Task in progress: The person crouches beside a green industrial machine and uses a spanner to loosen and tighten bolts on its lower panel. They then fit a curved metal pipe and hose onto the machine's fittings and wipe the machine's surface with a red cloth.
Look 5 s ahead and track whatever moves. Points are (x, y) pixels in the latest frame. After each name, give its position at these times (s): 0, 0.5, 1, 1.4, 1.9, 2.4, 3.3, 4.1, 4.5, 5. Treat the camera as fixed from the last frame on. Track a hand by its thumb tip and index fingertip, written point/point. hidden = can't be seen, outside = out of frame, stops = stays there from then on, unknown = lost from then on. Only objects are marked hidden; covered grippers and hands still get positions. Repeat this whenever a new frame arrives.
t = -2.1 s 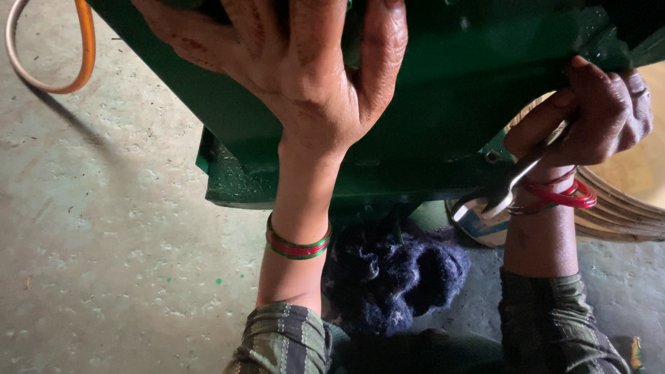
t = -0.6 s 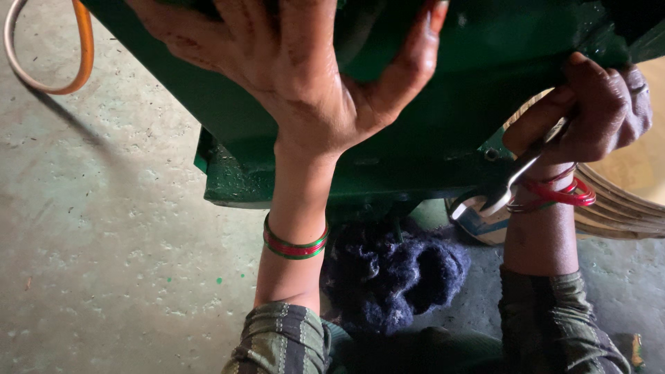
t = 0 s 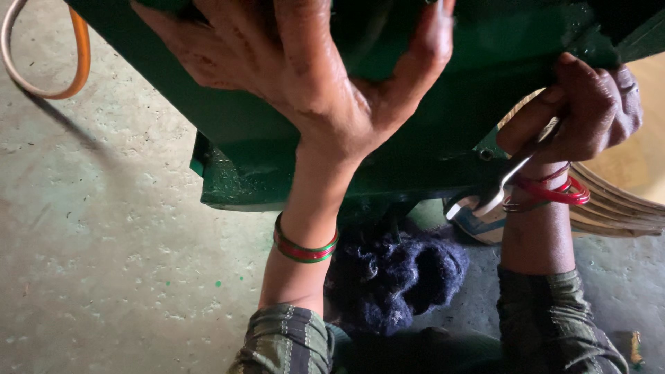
left hand: (393, 53)/outside (385, 69)/outside (398, 37)/outside (374, 82)/(287, 6) (349, 31)/outside (342, 50)/outside (332, 25)/(262, 20) (342, 6)/(295, 4) (336, 22)/(300, 16) (331, 17)/(301, 21)

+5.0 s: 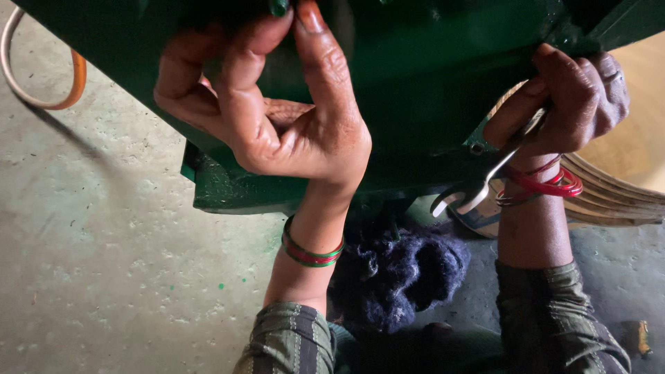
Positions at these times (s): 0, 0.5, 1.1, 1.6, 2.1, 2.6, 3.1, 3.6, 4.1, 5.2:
steel open-ended spanner: (511, 154) (508, 153) (510, 155) (507, 153) (501, 149) (498, 145) (496, 140) (489, 138) stops
left hand: (308, 15)/(277, 21) (300, 20)/(286, 30) (298, 22)/(272, 32) (352, 24)/(304, 47) (272, 42)/outside (279, 52)/(282, 14) (292, 2)/outside (315, 13)/outside (284, 30)/outside (303, 50)/(259, 20)
right hand: (543, 72)/(545, 53) (540, 74)/(543, 53) (544, 72)/(546, 55) (541, 73)/(541, 56) (531, 75)/(532, 57) (527, 71)/(527, 53) (527, 65)/(524, 51) (516, 65)/(515, 50) stops

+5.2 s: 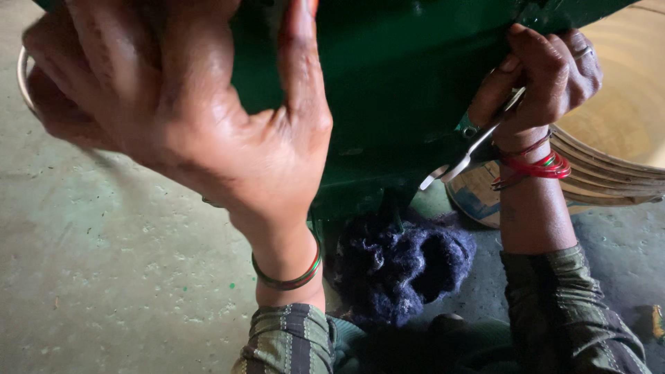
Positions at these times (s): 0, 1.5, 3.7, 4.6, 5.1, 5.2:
steel open-ended spanner: (494, 126) (496, 128) (538, 118) (521, 124) stops
left hand: (288, 41)/(240, 12) (239, 7)/outside (269, 53)/(287, 78) (239, 2)/outside (321, 24)/outside (313, 19)/outside
right hand: (521, 52)/(518, 35) (523, 51)/(523, 33) (556, 37)/(557, 17) (552, 46)/(555, 25) stops

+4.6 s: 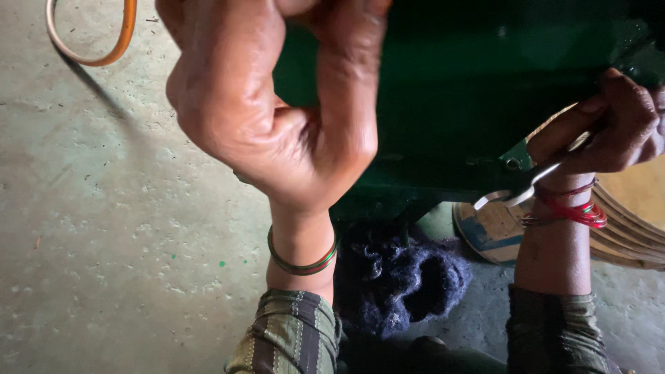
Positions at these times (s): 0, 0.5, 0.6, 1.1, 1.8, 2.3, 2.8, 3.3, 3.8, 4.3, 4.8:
left hand: outside (409, 29)/outside (401, 23)/outside (316, 39)/outside outside outside outside outside outside outside outside
right hand: (602, 99)/(609, 80) (597, 96)/(609, 83) (599, 97)/(608, 84) (595, 101)/(600, 91) (601, 94)/(602, 82) (600, 91)/(597, 82) (596, 89)/(595, 81) (591, 92)/(594, 80) (584, 95)/(591, 81) (589, 95)/(594, 82) (594, 93)/(595, 85)

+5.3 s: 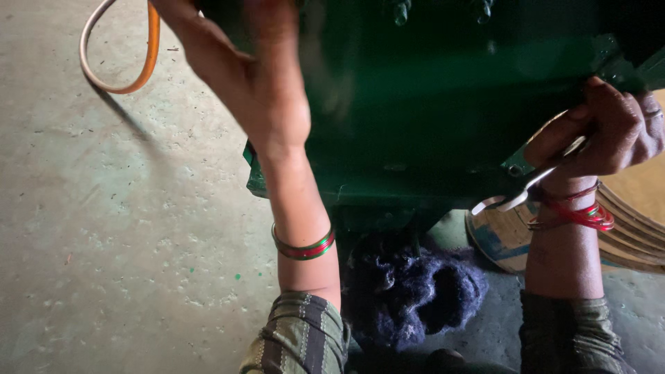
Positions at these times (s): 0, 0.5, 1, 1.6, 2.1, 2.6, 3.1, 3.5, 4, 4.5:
steel open-ended spanner: (551, 168) (551, 168) (550, 168) (548, 165) (549, 168) (549, 168) (550, 168) (550, 167) (545, 166) (534, 164)
left hand: (271, 10)/outside (234, 7)/outside (257, 17)/outside (266, 14)/outside (266, 11)/outside (267, 7)/outside (270, 6)/outside (274, 6)/outside (279, 2)/outside outside
right hand: (587, 100)/(589, 99) (589, 101)/(592, 93) (589, 100)/(592, 89) (587, 95)/(590, 84) (587, 98)/(590, 85) (588, 97)/(593, 86) (590, 96)/(592, 84) (589, 96)/(592, 88) (574, 99)/(583, 82) (504, 159)/(531, 140)

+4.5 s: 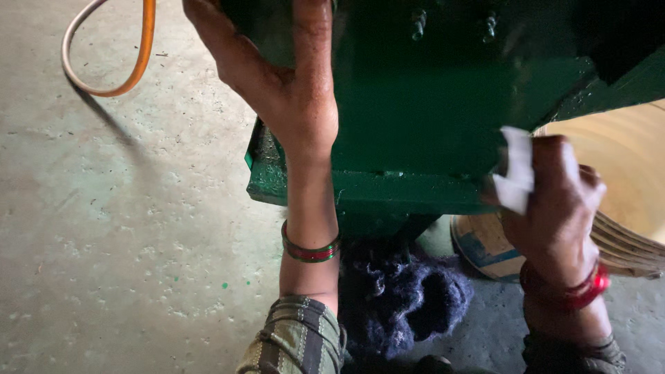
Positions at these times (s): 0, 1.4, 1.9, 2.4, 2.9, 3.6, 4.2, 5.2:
steel open-ended spanner: (516, 172) (568, 94) (652, 276) outside outside outside outside (659, 202)
left hand: (316, 13)/outside (330, 16)/outside unknown
right hand: (490, 168)/(514, 151) (557, 92)/(531, 121) outside/(653, 213) outside outside outside/(643, 170) outside/(639, 171) outside/(629, 163)

